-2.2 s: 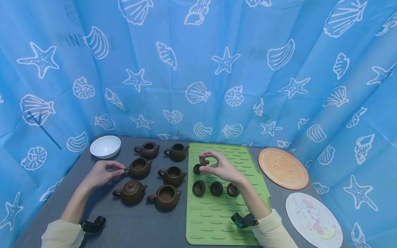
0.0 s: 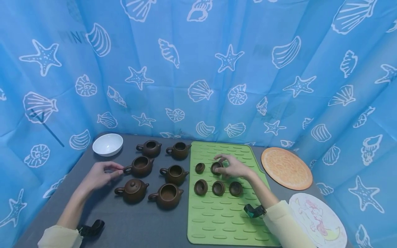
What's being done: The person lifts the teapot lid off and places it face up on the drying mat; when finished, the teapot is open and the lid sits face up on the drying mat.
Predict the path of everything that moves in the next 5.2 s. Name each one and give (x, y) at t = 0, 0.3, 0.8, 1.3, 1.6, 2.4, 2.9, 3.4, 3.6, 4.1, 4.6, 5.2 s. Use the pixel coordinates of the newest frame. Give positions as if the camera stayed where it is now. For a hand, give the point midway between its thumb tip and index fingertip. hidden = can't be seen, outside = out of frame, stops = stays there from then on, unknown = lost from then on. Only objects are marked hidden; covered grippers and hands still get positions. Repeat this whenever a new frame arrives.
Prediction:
brown clay teapot lid: (133, 186) (133, 186) (133, 186) (133, 186) (133, 186) (131, 187) (132, 186) (152, 179) (164, 177) (191, 170) (213, 165) (231, 166)
left hand: (126, 170) (124, 174) (122, 182) (123, 187) stops
right hand: (218, 164) (219, 161) (204, 165) (180, 172) (158, 177) (136, 185) (138, 183) (157, 178) (168, 175) (193, 164) (213, 162) (234, 164)

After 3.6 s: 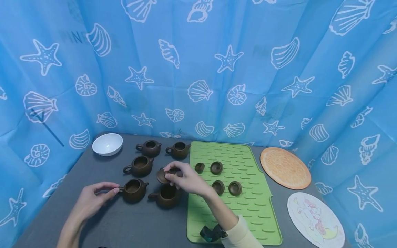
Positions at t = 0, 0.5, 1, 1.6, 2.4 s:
brown clay teapot lid: (164, 176) (191, 170) (212, 165) (231, 166) (231, 169)
right hand: (168, 174) (193, 164) (213, 162) (233, 164) (233, 167)

